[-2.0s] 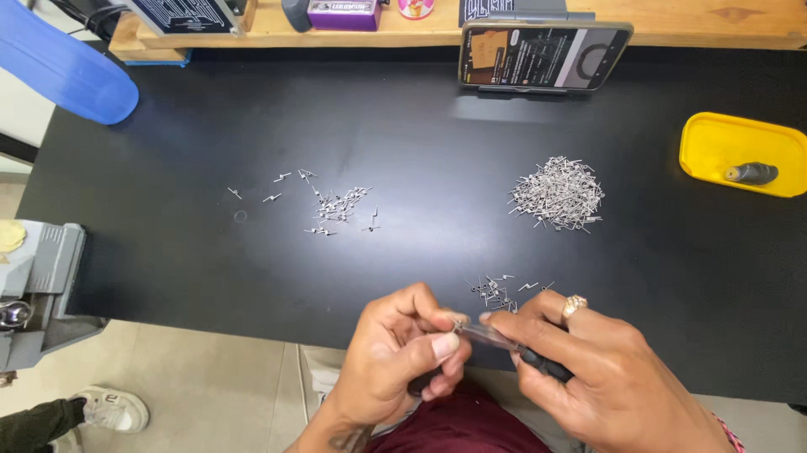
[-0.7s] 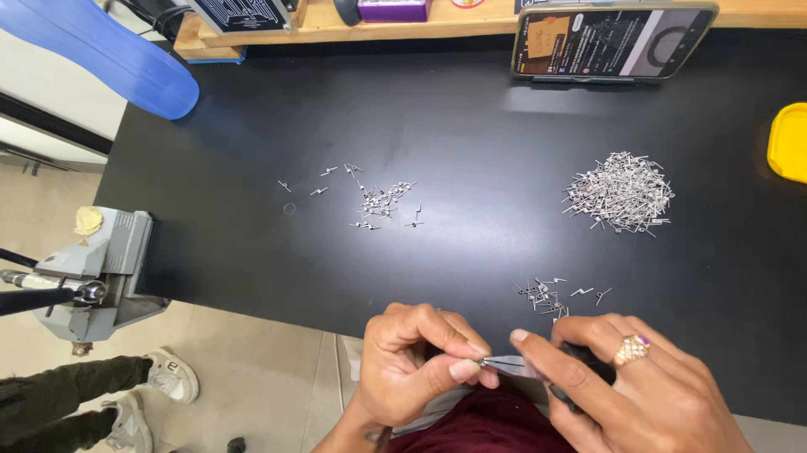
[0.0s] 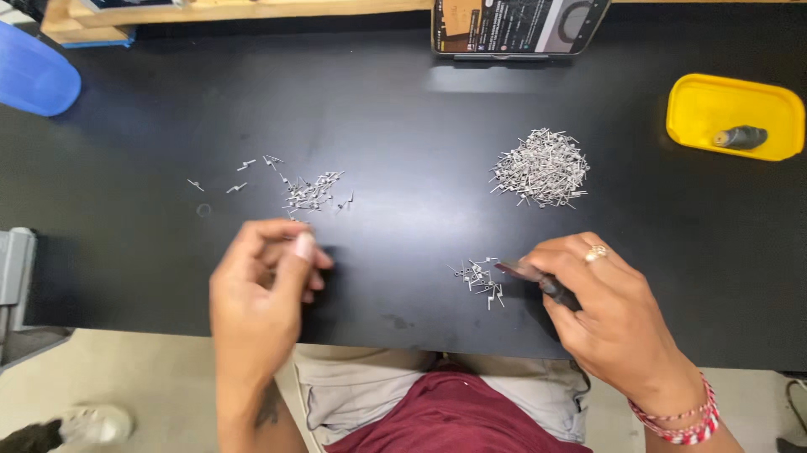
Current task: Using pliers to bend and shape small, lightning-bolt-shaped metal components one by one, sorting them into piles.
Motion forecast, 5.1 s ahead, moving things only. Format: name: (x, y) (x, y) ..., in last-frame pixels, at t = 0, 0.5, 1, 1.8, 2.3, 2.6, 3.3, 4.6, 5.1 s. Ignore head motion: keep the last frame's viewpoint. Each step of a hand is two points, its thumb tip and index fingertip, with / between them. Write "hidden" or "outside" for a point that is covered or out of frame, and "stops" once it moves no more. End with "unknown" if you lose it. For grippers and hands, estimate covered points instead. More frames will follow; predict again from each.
black-handled flat-nose pliers: (541, 281) (559, 311) (540, 301) (499, 318) (506, 321) (507, 320) (501, 340) (504, 345) (492, 386)
black-handled pin tool with yellowish tip: (274, 258) (433, 335) (423, 336) (417, 338) (402, 322) (401, 326) (393, 337) (384, 347) (363, 379)
lightning-bolt metal component: (519, 284) (495, 318) (483, 313) (448, 295) (443, 290) (442, 290) (441, 318) (423, 336) (429, 386)
left hand: (308, 242)/(309, 238) (483, 325)/(485, 318) (467, 317)/(463, 303) (432, 301)/(442, 291) (442, 306)/(444, 284) (436, 309)/(429, 294) (431, 311)/(432, 323) (427, 344)/(423, 317) (418, 387)/(409, 385)
right hand: (554, 282)/(526, 273) (512, 322)/(534, 311) (503, 320)/(506, 298) (495, 328)/(475, 306) (503, 337)/(482, 302) (503, 339)/(482, 302) (506, 353)/(473, 323) (512, 348)/(481, 319) (511, 365)/(467, 353)

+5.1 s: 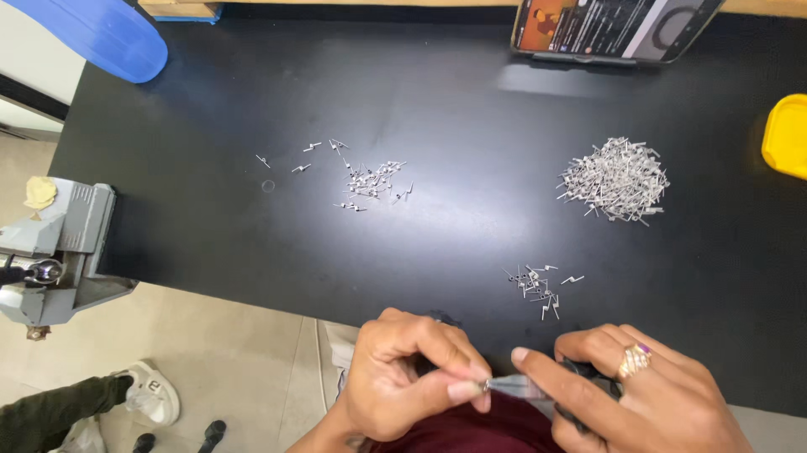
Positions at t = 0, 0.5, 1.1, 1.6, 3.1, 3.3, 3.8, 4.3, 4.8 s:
black-handled flat-nose pliers: (549, 394) (610, 344) (583, 297) (630, 326) (591, 339) (568, 328) (565, 328) (567, 329) (568, 342)
black-handled pin tool with yellowish tip: (425, 366) (352, 330) (425, 297) (507, 336) (471, 343) (470, 348) (471, 349) (459, 316) (464, 333)
lightning-bolt metal component: (487, 384) (389, 331) hidden hidden hidden hidden hidden hidden hidden
lightning-bolt metal component: (572, 279) (572, 279) (573, 293) (573, 304) (506, 288) (508, 293) (508, 294) (503, 287) (502, 308)
left hand: (481, 382)/(472, 379) (388, 338)/(369, 315) (449, 297)/(453, 277) (551, 326)/(571, 309) (492, 300)/(497, 295) (491, 303)/(497, 299) (503, 323)/(528, 286) (499, 310)/(491, 288) (502, 331)/(486, 320)
right hand: (570, 376)/(525, 356) (600, 344)/(588, 318) (598, 298)/(572, 287) (580, 302)/(603, 291) (573, 350)/(563, 316) (562, 339)/(545, 306) (559, 339)/(538, 312) (559, 343)/(538, 310) (568, 358)/(535, 324)

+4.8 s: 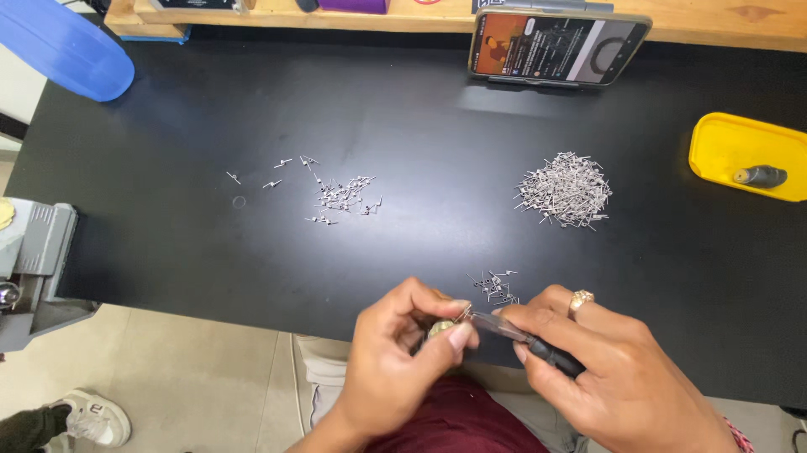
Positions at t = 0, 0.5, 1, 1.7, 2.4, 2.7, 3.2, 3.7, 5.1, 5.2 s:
black-handled flat-nose pliers: (526, 338) (508, 363) (530, 341) (506, 284) (562, 304) (563, 298) (551, 317) (509, 320) (515, 347) (516, 344)
black-handled pin tool with yellowish tip: (431, 335) (428, 373) (409, 349) (345, 282) (456, 337) (457, 333) (434, 335) (427, 342) (429, 365) (427, 356)
lightning-bolt metal component: (468, 311) (455, 347) (427, 318) hidden hidden hidden hidden hidden hidden hidden
lightning-bolt metal component: hidden hidden hidden hidden (504, 316) (504, 313) (461, 291) (454, 296) (458, 320) (459, 317)
left hand: (466, 331)/(452, 322) (449, 330)/(473, 325) (418, 323)/(424, 319) (369, 271)/(366, 237) (492, 328)/(484, 308) (488, 324)/(483, 299) (453, 300)/(462, 295) (445, 301)/(452, 298) (451, 335)/(435, 331) (451, 329)/(441, 328)
right hand: (526, 353)/(496, 324) (514, 363)/(487, 347) (531, 354)/(515, 324) (529, 293)/(502, 277) (517, 319)/(535, 307) (514, 314)/(528, 295) (527, 328)/(522, 302) (510, 327)/(483, 307) (516, 352)/(485, 326) (518, 349)/(490, 322)

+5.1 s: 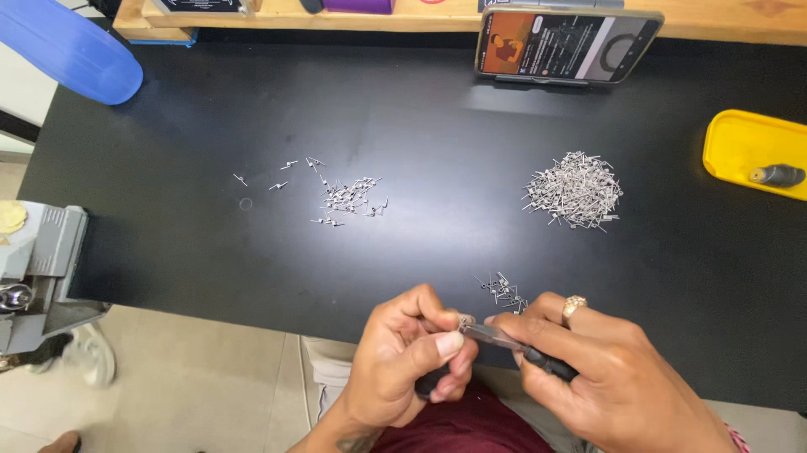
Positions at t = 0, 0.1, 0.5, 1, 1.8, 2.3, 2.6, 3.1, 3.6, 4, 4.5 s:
black-handled flat-nose pliers: (522, 350) (524, 347) (526, 340) (515, 339) (510, 381) (497, 378) (594, 296) (528, 316) (552, 312) (594, 313) (569, 319)
black-handled pin tool with yellowish tip: (435, 369) (433, 359) (420, 333) (409, 330) (363, 376) (369, 368) (302, 240) (348, 267) (451, 330) (479, 349) (476, 351)
lightning-bolt metal component: (464, 323) (465, 320) (453, 316) (454, 319) (425, 389) (435, 376) (405, 259) (370, 128) stops
left hand: (458, 338)/(441, 334) (457, 332)/(447, 330) (452, 325)/(450, 286) (450, 328)/(444, 321) (424, 384)/(425, 372) (421, 364)/(417, 361) (338, 219)/(325, 216) (376, 265)/(378, 247) (478, 325)/(489, 305) (520, 343)/(519, 336) (506, 340)/(511, 318)
right hand: (523, 355)/(492, 329) (526, 352)/(497, 325) (531, 346)/(500, 316) (520, 345)/(494, 314) (525, 362)/(491, 344) (527, 357)/(485, 339) (580, 303)/(575, 292) (539, 320)/(523, 305) (558, 317)/(546, 302) (544, 329)/(559, 317) (533, 333)/(538, 315)

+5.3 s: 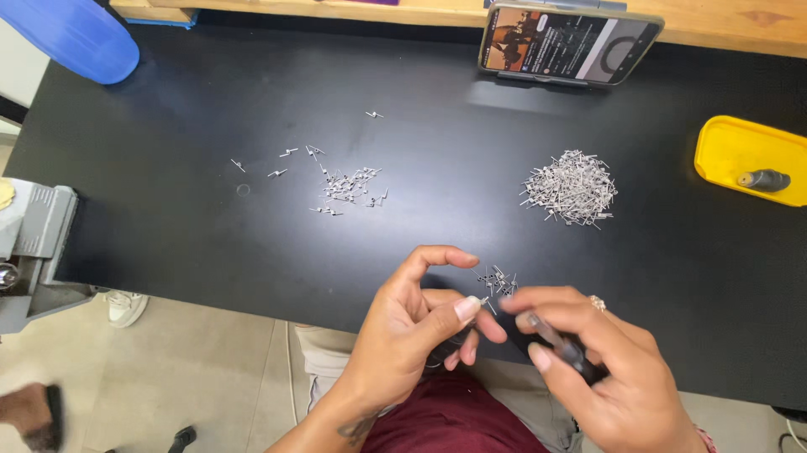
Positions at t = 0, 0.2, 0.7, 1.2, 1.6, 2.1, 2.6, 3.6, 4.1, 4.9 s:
black-handled flat-nose pliers: (564, 346) (582, 360) (565, 350) (540, 328) (534, 328) (528, 330) (523, 330) (524, 341) (514, 355) (523, 342)
black-handled pin tool with yellowish tip: (451, 340) (448, 338) (449, 337) (447, 342) (451, 344) (435, 320) (435, 324) (436, 333) (434, 364) (419, 345)
lightning-bolt metal component: (488, 303) (488, 300) (490, 300) (482, 300) (487, 302) (476, 295) (480, 302) (471, 313) (464, 336) (442, 313)
left hand: (474, 302)/(473, 270) (473, 301)/(472, 282) (474, 301)/(473, 278) (471, 299)/(476, 299) (477, 305)/(487, 299) (476, 310)/(481, 288) (479, 315)/(482, 292) (467, 330)/(459, 324) (459, 323)/(483, 303) (431, 312)/(436, 310)
right hand: (533, 351)/(525, 330) (550, 366)/(536, 348) (540, 353)/(525, 336) (536, 333)/(516, 308) (530, 332)/(506, 317) (527, 341)/(509, 310) (524, 342)/(503, 312) (526, 348)/(496, 323) (513, 355)/(492, 333) (527, 343)/(502, 315)

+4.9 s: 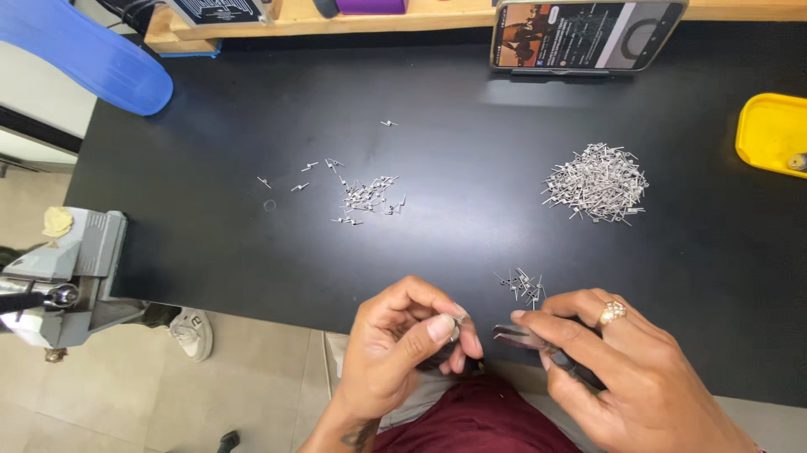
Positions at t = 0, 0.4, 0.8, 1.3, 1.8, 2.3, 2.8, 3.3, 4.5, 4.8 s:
black-handled flat-nose pliers: (546, 347) (607, 296) (542, 302) (613, 300) (596, 312) (549, 324) (526, 313) (525, 333) (593, 289) (545, 309)
black-handled pin tool with yellowish tip: (438, 352) (316, 254) (380, 296) (478, 333) (487, 341) (443, 339) (439, 343) (433, 335) (312, 269) (358, 283)
lightning-bolt metal component: hidden hidden hidden (541, 312) (534, 321) (471, 282) (471, 290) (465, 304) hidden hidden
left hand: (448, 319)/(453, 317) (339, 246)/(336, 178) (416, 278)/(427, 250) (513, 324)/(521, 297) (525, 333)/(523, 302) (460, 292)/(469, 291) (459, 299)/(464, 293) (455, 301)/(457, 308) (342, 249)/(327, 190) (391, 263)/(394, 226)
right hand: (551, 349)/(523, 319) (597, 302)/(590, 284) (561, 298)/(529, 293) (556, 313)/(584, 298) (545, 327)/(567, 309) (537, 333)/(522, 307) (523, 319)/(502, 296) (524, 343)/(500, 317) (584, 298)/(577, 282) (552, 302)/(525, 299)

